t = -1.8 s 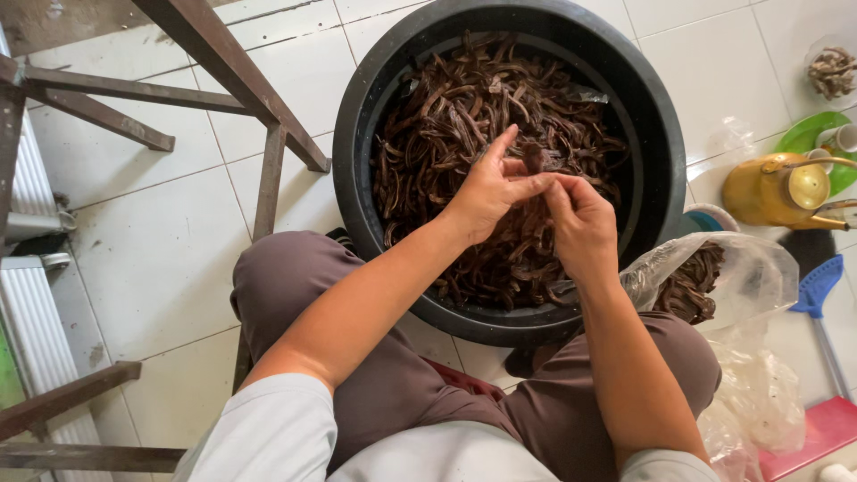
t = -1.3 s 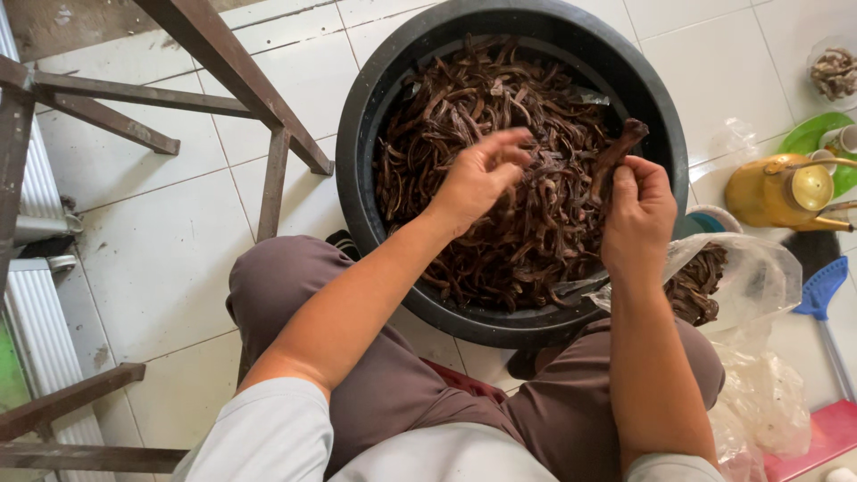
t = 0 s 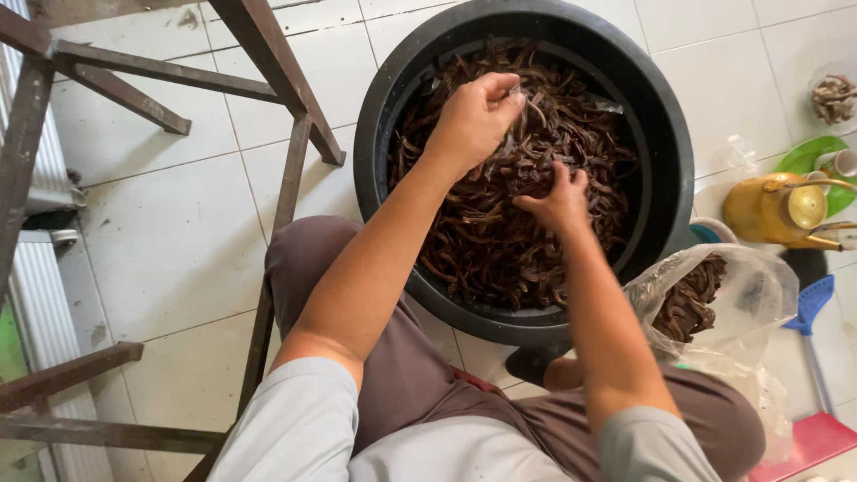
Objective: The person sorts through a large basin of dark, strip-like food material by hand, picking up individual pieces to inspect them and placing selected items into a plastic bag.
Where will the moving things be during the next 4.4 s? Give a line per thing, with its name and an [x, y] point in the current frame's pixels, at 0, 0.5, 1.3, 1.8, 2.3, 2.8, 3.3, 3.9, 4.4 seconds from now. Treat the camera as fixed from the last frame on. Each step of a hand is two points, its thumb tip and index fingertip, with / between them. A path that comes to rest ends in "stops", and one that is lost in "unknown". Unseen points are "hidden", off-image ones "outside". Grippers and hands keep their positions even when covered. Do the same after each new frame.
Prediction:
clear plastic bag of strips: [720, 297] [720, 297] [697, 299] [699, 301] [696, 303] [694, 305] [689, 307] stops
left hand: [523, 100]/[516, 82] [521, 89]/[512, 73] [512, 101]/[507, 89] [503, 107]/[500, 94] [498, 103]/[493, 93] [498, 104]/[493, 93] [504, 106]/[497, 96] stops
right hand: [517, 202]/[558, 162] [619, 77]/[628, 72] [678, 278]/[718, 281] [692, 257]/[711, 276] [686, 262]/[691, 266] [685, 267]/[688, 271] [688, 268]/[712, 278] [689, 268]/[702, 270] [692, 269]/[739, 279]

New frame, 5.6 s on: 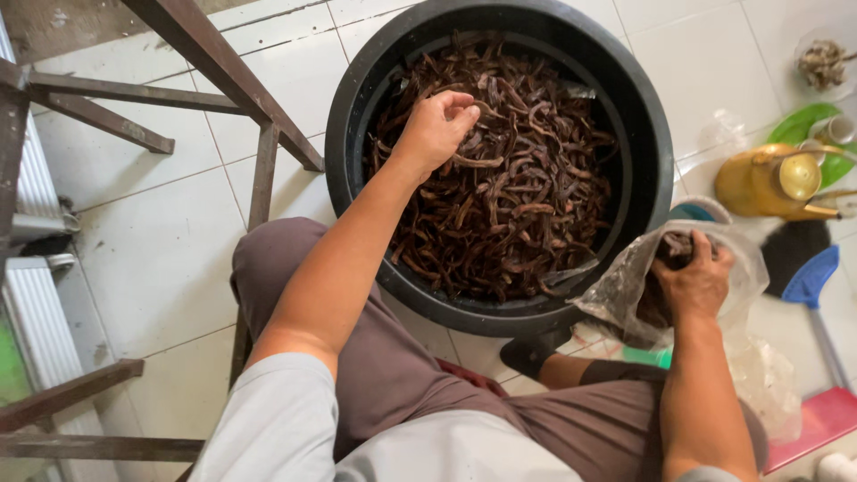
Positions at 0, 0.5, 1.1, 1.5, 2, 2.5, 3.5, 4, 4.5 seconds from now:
bunch of dark brown strips: [676, 254] [732, 255] [799, 245] [774, 244] [789, 257] [706, 223] [497, 179] [501, 139] [459, 114]
clear plastic bag of strips: [663, 284] [670, 261] [678, 252] [675, 245] [677, 247] [706, 264] stops
left hand: [477, 110]/[471, 99] [479, 119]/[474, 108] [495, 138]/[492, 125] [517, 199]/[512, 181] [580, 245]/[574, 232] [671, 214]/[653, 196] [452, 162]/[484, 153] [468, 125]/[493, 123] [427, 99]/[470, 91]
right hand: [655, 258]/[695, 229] [720, 257]/[774, 248] [795, 241]/[856, 241] [770, 240]/[828, 236] [816, 258]/outside [750, 231]/[740, 207] [581, 185]/[602, 159] [548, 148]/[549, 136] [597, 111]/[583, 109]

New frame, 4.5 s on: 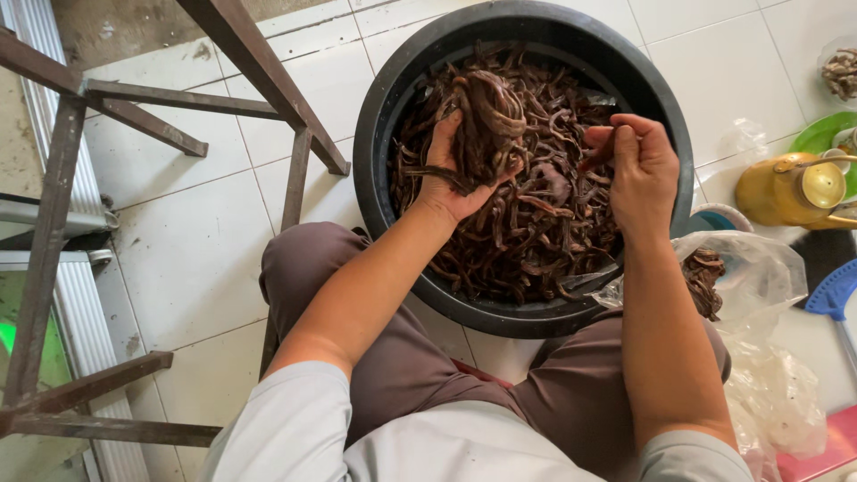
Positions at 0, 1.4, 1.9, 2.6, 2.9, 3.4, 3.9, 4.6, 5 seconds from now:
bunch of dark brown strips: [483, 127] [438, 74] [436, 73] [460, 118] [521, 192] [520, 167] [524, 169] [530, 186] [533, 178]
left hand: [454, 113]/[495, 105] [397, 68]/[451, 56] [395, 64]/[444, 55] [426, 104]/[465, 98] [495, 172]/[512, 174] [494, 156]/[528, 147] [498, 160]/[519, 155] [521, 180]/[520, 156] [507, 170]/[517, 171]
right hand: [620, 125]/[606, 123] [485, 119]/[468, 88] [468, 123]/[445, 82] [565, 192]/[565, 164] [547, 196]/[556, 181] [605, 171]/[610, 156] [625, 151]/[625, 135] [556, 201]/[575, 185] [606, 170]/[597, 170]

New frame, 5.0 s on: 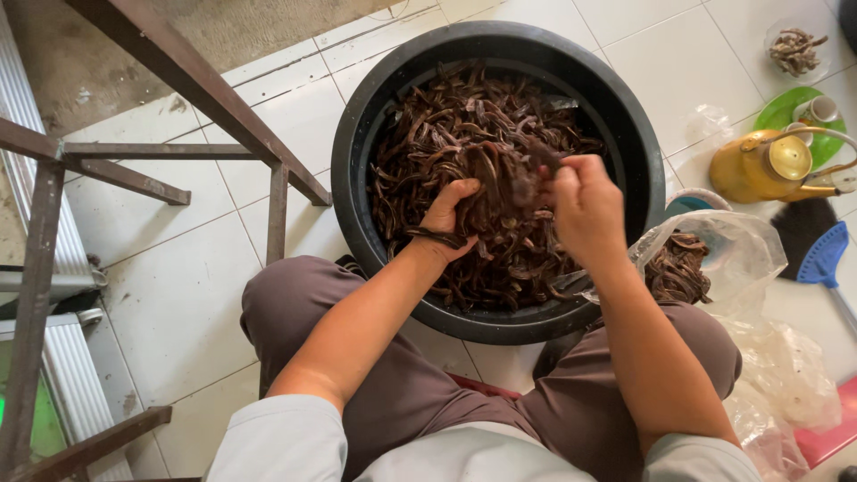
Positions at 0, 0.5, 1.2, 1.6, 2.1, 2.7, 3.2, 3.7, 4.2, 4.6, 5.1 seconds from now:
bunch of dark brown strips: [499, 185] [496, 183] [489, 184] [513, 195] [496, 194] [501, 200] [497, 192] [495, 191] [494, 198] [495, 194] [502, 203]
left hand: [474, 180]/[484, 180] [471, 179]/[488, 175] [481, 182]/[486, 168] [500, 198]/[504, 181] [491, 192]/[496, 175] [491, 189]/[495, 181] [483, 183]/[485, 183] [478, 184]/[478, 184] [480, 184]/[484, 186] [477, 183]/[483, 182] [488, 192]/[485, 195]
right hand: [564, 169]/[556, 170] [542, 170]/[541, 150] [493, 192]/[507, 168] [567, 136]/[572, 130] [518, 174]/[523, 155] [545, 160]/[548, 150] [559, 151]/[569, 123] [532, 180]/[527, 163] [515, 189]/[534, 182] [559, 178]/[567, 139] [529, 169]/[527, 157]

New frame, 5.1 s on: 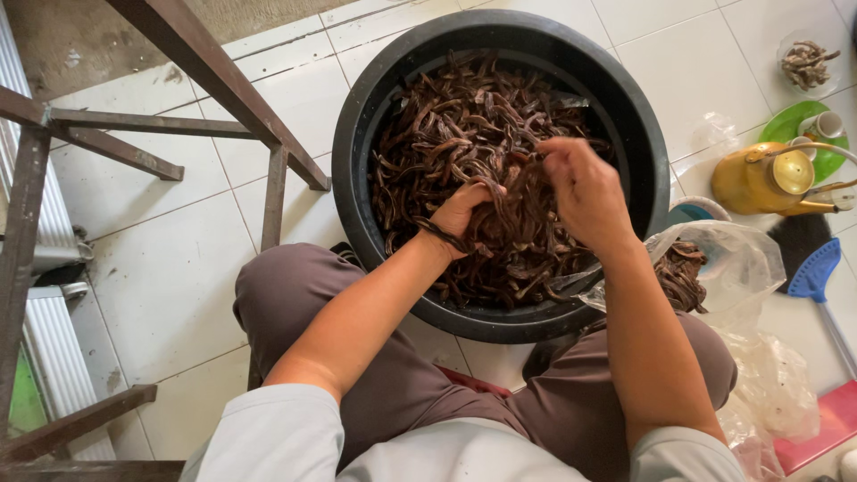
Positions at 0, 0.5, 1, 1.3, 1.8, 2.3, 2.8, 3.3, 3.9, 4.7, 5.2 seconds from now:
bunch of dark brown strips: [512, 198] [499, 200] [505, 192] [505, 199] [501, 191] [501, 187] [503, 191] [505, 188] [503, 184] [497, 187] [479, 171]
dark brown strip: hidden hidden [521, 162] [574, 135] hidden hidden hidden hidden hidden hidden hidden
dark brown strip: hidden hidden hidden hidden [537, 145] [596, 114] hidden hidden hidden hidden hidden
left hand: [498, 186]/[495, 189] [492, 175]/[497, 168] [489, 172]/[502, 174] [492, 179]/[510, 181] [476, 169]/[496, 171] [478, 173]/[514, 162] [485, 179]/[512, 172] [489, 176]/[507, 173] [483, 169]/[506, 167] [479, 162]/[494, 164] [459, 147]/[470, 149]
right hand: [544, 165]/[543, 152] [518, 177]/[520, 164] [543, 169]/[536, 158] [612, 141]/[606, 130] [541, 170]/[543, 160] [641, 133]/[628, 113] [550, 160]/[552, 147] [537, 173]/[547, 147] [533, 181]/[546, 159] [534, 165]/[540, 154] [605, 139]/[604, 125]

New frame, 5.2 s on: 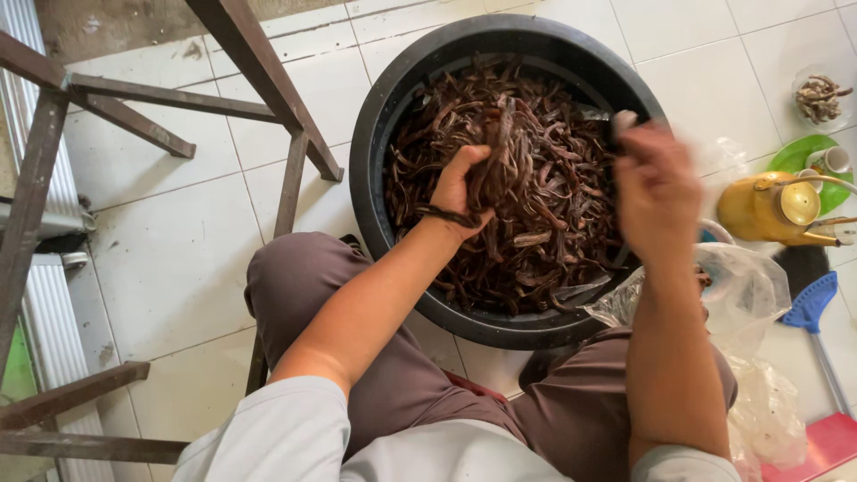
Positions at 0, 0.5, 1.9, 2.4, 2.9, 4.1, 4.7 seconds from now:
bunch of dark brown strips: [501, 171] [512, 196] [548, 198] [539, 232] [544, 220] [544, 207] [555, 195]
left hand: [484, 146]/[494, 149] [503, 174]/[516, 173] [526, 173]/[531, 172] [548, 231]/[542, 210] [532, 193]/[535, 196] [562, 231]/[557, 199] [567, 184]/[559, 166]
right hand: [635, 148]/[635, 134] [537, 182]/[545, 162] [613, 171]/[616, 162] [560, 243]/[568, 238] [660, 216]/[658, 209] [582, 213]/[583, 198] [640, 207]/[644, 202]

